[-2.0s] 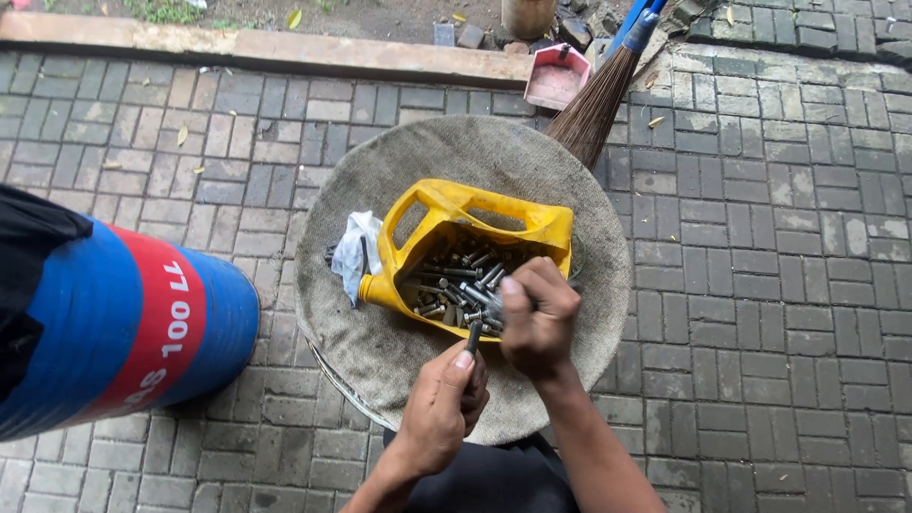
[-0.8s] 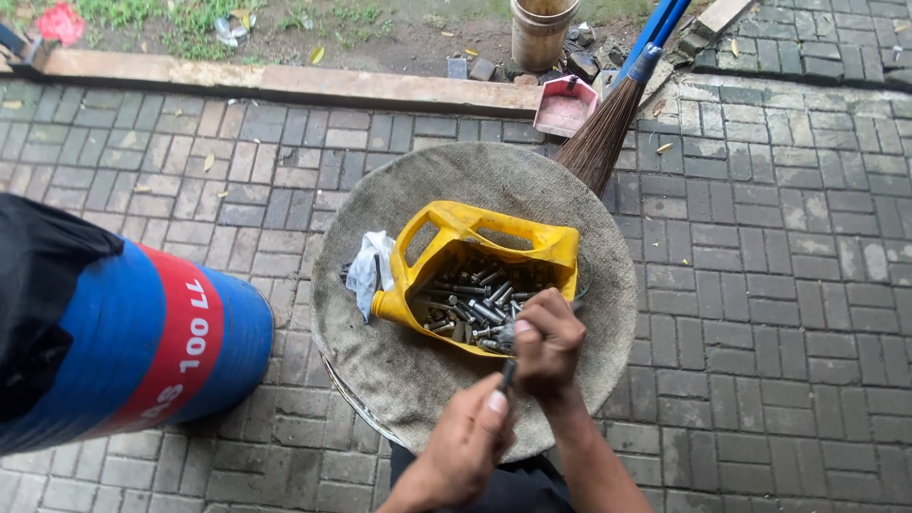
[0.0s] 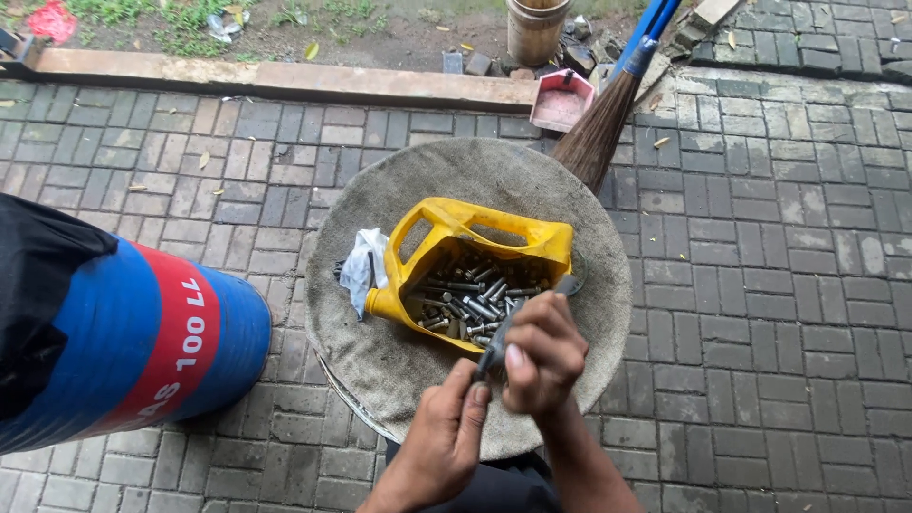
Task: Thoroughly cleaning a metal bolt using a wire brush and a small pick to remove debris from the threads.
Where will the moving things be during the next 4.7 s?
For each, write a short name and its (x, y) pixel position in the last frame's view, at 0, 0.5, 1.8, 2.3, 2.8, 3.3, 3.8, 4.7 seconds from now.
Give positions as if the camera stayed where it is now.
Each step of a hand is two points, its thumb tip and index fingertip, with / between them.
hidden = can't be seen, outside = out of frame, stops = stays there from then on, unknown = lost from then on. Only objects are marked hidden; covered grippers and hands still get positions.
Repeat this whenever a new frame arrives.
dark wire brush: (512, 322) (516, 332) (506, 360) (492, 410) (426, 382) (427, 386) (436, 385) (437, 390)
long metal bolt: (480, 373) (488, 367) (416, 346) (418, 400) (519, 382) (429, 424) (472, 399) (468, 404)
left hand: (488, 388)/(488, 402) (495, 385)/(493, 401) (428, 360)/(439, 375) (470, 433)/(428, 394) (414, 414)/(406, 388) (426, 415)/(439, 397) (426, 409)/(424, 377) (424, 411)/(425, 384)
right hand: (514, 349)/(512, 352) (532, 356)/(525, 363) (547, 348)/(526, 360) (540, 381)/(528, 398) (517, 379)/(513, 375) (427, 434)/(410, 434) (470, 413)/(465, 406) (466, 402)/(465, 412)

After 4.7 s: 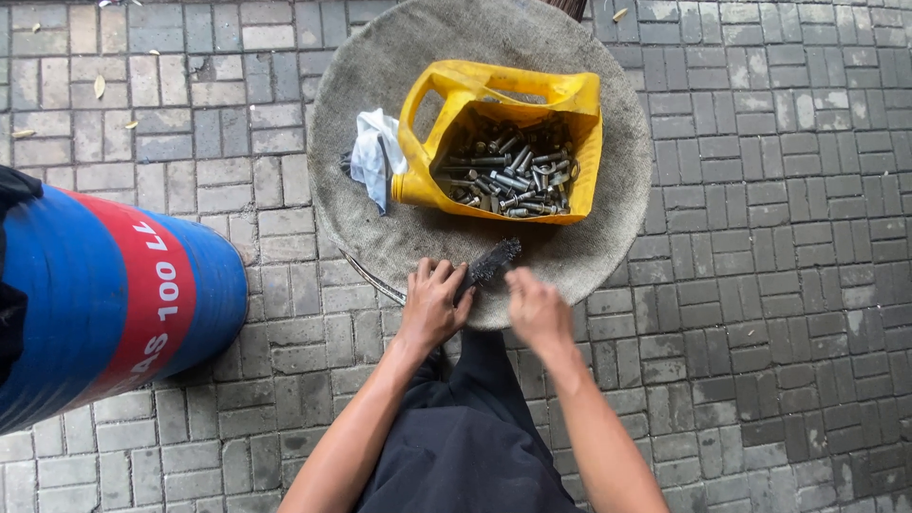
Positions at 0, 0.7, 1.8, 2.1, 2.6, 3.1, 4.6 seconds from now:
long metal bolt: (513, 279) (506, 282) (498, 283) (491, 287) (523, 272) (517, 269) (516, 286)
right hand: (513, 276)/(508, 289) (505, 283)/(502, 296) (500, 287)/(496, 300) (489, 286)/(489, 297) (521, 265)/(519, 279) (516, 266)/(514, 279) (504, 282)/(513, 288)

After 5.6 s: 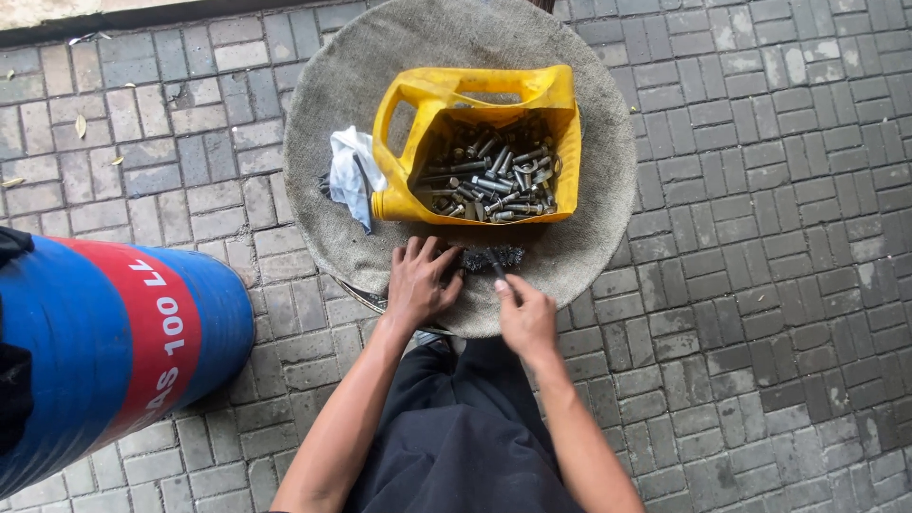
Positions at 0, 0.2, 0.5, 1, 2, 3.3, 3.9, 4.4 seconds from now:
long metal bolt: (502, 278) (520, 266) (520, 276) (547, 267) (490, 272) (502, 277) (504, 283) (487, 277)
right hand: (505, 282)/(499, 284) (523, 275)/(522, 275) (519, 279)/(521, 277) (543, 272)/(536, 276) (490, 278)/(488, 286) (502, 288)/(500, 298) (500, 293)/(504, 312) (486, 277)/(483, 291)

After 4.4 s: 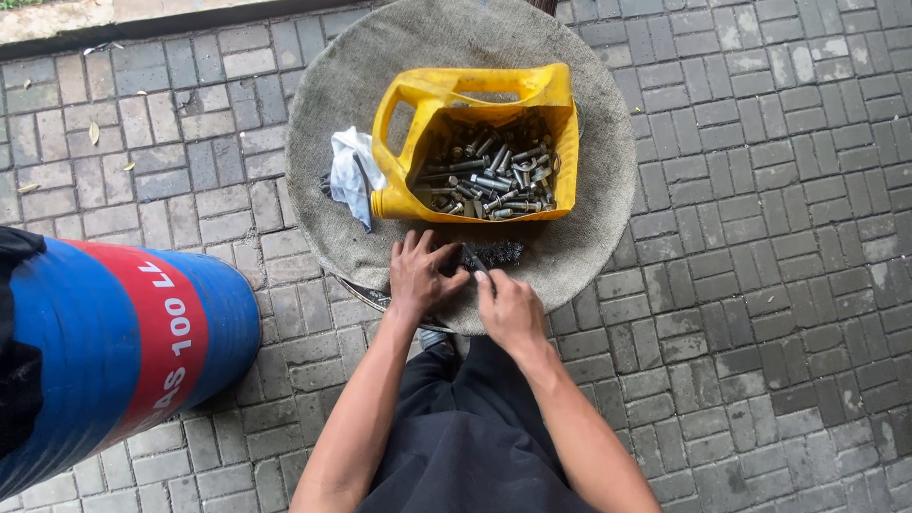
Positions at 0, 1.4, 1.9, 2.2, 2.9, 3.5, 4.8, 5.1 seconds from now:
long metal bolt: (486, 275) (504, 270) (508, 266) (522, 267) (499, 272) (510, 262) (497, 264) (516, 264)
right hand: (485, 274)/(482, 289) (501, 276)/(498, 292) (511, 272)/(502, 288) (519, 273)/(516, 290) (497, 279)/(491, 297) (513, 269)/(506, 286) (496, 269)/(491, 288) (517, 269)/(513, 286)

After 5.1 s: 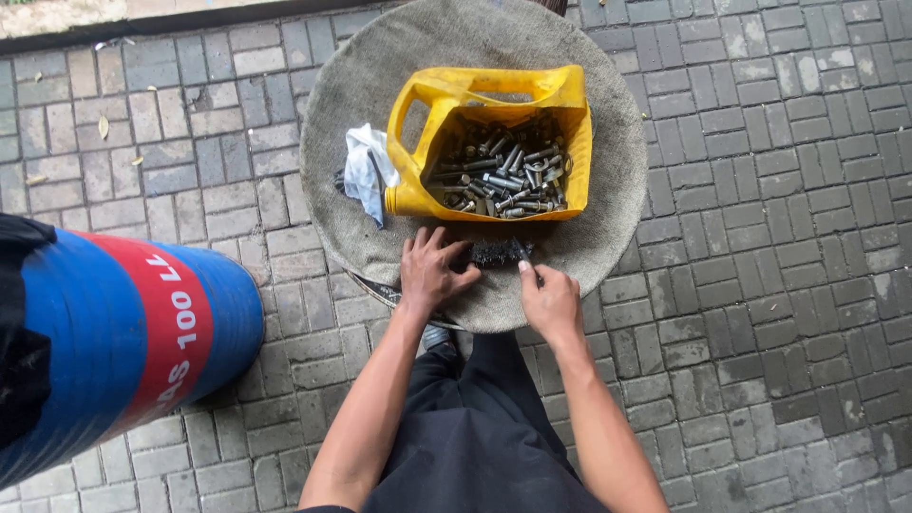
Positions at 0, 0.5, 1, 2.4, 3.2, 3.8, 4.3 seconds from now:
long metal bolt: (526, 264) (541, 255) (602, 274) (515, 273) (568, 273) (498, 268) (504, 267)
right hand: (528, 268)/(522, 286) (545, 264)/(533, 282) (622, 267)/(603, 264) (518, 287)/(514, 265) (563, 288)/(562, 270) (501, 282)/(499, 259) (506, 283)/(505, 261)

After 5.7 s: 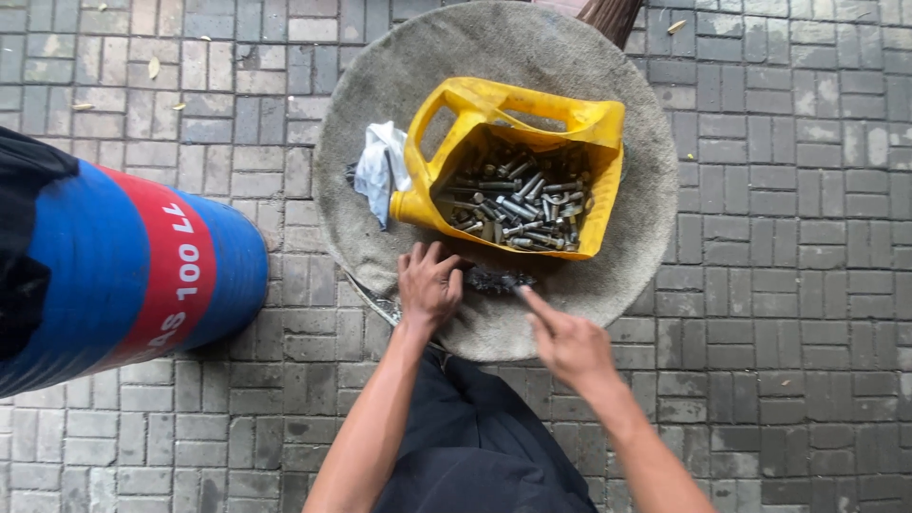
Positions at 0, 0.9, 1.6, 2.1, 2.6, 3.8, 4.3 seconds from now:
dark wire brush: (480, 279) (479, 282) (479, 281) (479, 283) (482, 283) (496, 324) (496, 324)
long metal bolt: (534, 302) (542, 304) (509, 296) (537, 313) (558, 309) (537, 344) (532, 339)
left hand: (454, 272)/(461, 270) (458, 265)/(454, 260) (456, 265)/(453, 261) (456, 265)/(453, 261) (458, 262)/(454, 261) (491, 365)/(469, 351) (496, 356)/(476, 350)
right hand: (528, 323)/(518, 294) (543, 319)/(536, 304) (515, 311)/(510, 300) (529, 322)/(527, 308) (557, 316)/(554, 304) (536, 357)/(535, 340) (526, 342)/(539, 358)

